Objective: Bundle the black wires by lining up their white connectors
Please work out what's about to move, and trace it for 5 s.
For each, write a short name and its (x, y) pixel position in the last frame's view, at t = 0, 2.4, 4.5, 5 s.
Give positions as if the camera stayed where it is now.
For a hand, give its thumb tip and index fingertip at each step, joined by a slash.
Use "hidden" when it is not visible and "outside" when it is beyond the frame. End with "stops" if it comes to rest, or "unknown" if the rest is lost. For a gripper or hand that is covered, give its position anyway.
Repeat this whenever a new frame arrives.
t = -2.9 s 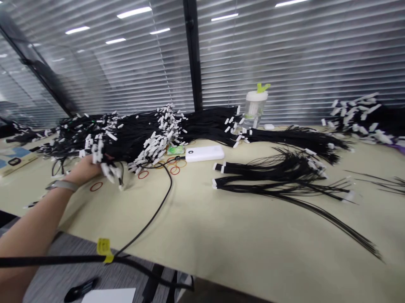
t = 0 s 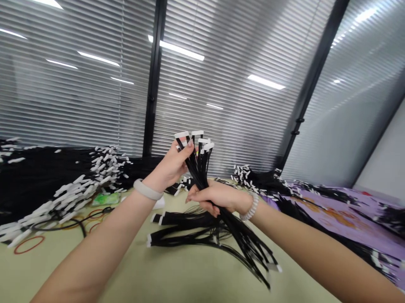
bundle of black wires with white connectors: (208, 192) (260, 178) hidden hidden
long black wire harness with white connectors: (202, 242) (202, 242) (202, 242) (185, 230)
right hand: (191, 202)/(188, 204) (245, 182)/(245, 177) (217, 214)/(211, 206) (183, 236)/(181, 236)

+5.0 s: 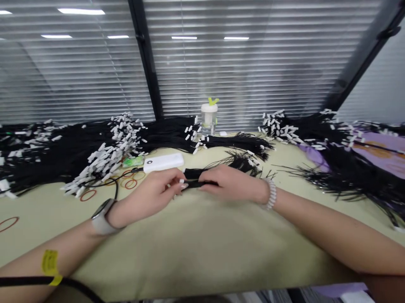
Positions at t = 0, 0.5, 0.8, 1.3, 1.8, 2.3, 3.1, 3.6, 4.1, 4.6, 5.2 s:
long black wire harness with white connectors: (206, 184) (217, 193) (225, 225) (226, 226) (226, 229) (227, 227) (226, 208) (226, 211) (231, 195) (193, 143) (193, 151)
left hand: (184, 184)/(186, 186) (187, 187)/(189, 181) (197, 203)/(196, 190) (196, 203)/(196, 193) (196, 205)/(197, 196) (198, 204)/(199, 197) (193, 195)/(195, 192) (200, 212)/(202, 195) (246, 197)/(260, 191) (212, 121)/(209, 73) (203, 119)/(202, 80)
right hand: (202, 191)/(201, 190) (209, 193)/(213, 195) (203, 200)/(214, 210) (203, 200)/(207, 209) (203, 201)/(210, 208) (205, 200)/(211, 203) (232, 179)/(240, 182) (235, 180)/(244, 184) (243, 189)/(251, 197) (245, 193)/(245, 201) (260, 180)/(258, 184)

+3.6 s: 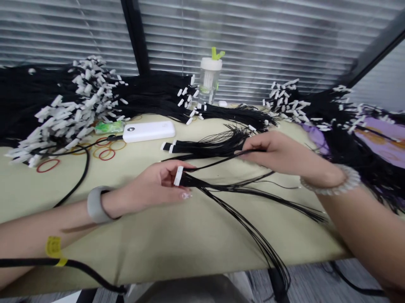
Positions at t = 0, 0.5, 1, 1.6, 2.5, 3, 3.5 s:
long black wire harness with white connectors: (218, 189) (254, 177) (213, 90) (206, 103) (207, 135) (206, 135) (205, 127)
left hand: (192, 195)/(195, 173) (278, 189)/(310, 182) unknown
right hand: (239, 157)/(247, 162) (251, 170)/(258, 180) (251, 175)/(248, 182) (274, 160)/(266, 163) (272, 146)/(266, 146) (295, 129)/(294, 121) (285, 135)/(284, 127)

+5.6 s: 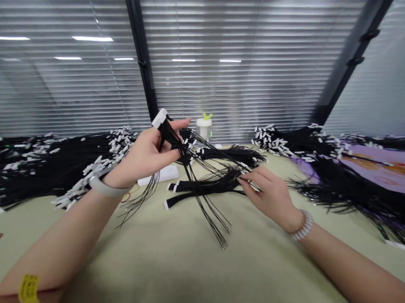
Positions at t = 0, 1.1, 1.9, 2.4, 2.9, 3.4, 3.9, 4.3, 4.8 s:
long black wire harness with white connectors: (187, 167) (190, 170) (180, 183) (185, 177) (186, 152) (226, 138) (252, 225) (227, 245) (225, 246)
left hand: (180, 153)/(183, 124) (183, 148)/(179, 132) unknown
right hand: (243, 183)/(241, 178) (235, 193)/(233, 185) (230, 231)/(219, 212) (292, 177)/(253, 172) (361, 142)/(307, 125) unknown

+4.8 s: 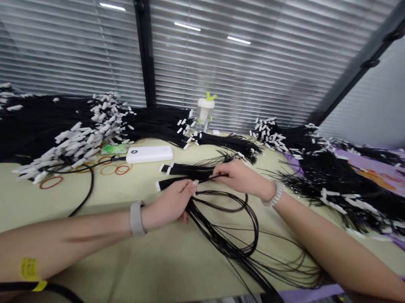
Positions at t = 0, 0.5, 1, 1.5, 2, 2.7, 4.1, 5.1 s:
left hand: (202, 184)/(198, 197) (194, 176)/(193, 189) (199, 183)/(195, 194) (198, 192)/(197, 201) (199, 194)/(197, 202) (197, 182)/(195, 196) (196, 183)/(197, 198) (200, 186)/(196, 202)
right hand: (214, 178)/(216, 181) (215, 214)/(235, 218) (207, 214)/(219, 218) (203, 212)/(199, 226) (201, 216)/(200, 224) (241, 163)/(236, 164) (215, 193)/(211, 193) (214, 194)/(212, 197)

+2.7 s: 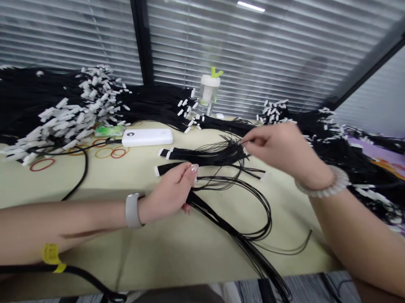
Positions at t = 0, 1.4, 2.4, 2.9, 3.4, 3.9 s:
right hand: (250, 147)/(244, 148) (218, 180)/(214, 180) (218, 181)/(215, 184) (215, 178)/(220, 175) (206, 194)/(218, 209) (207, 194)/(221, 203)

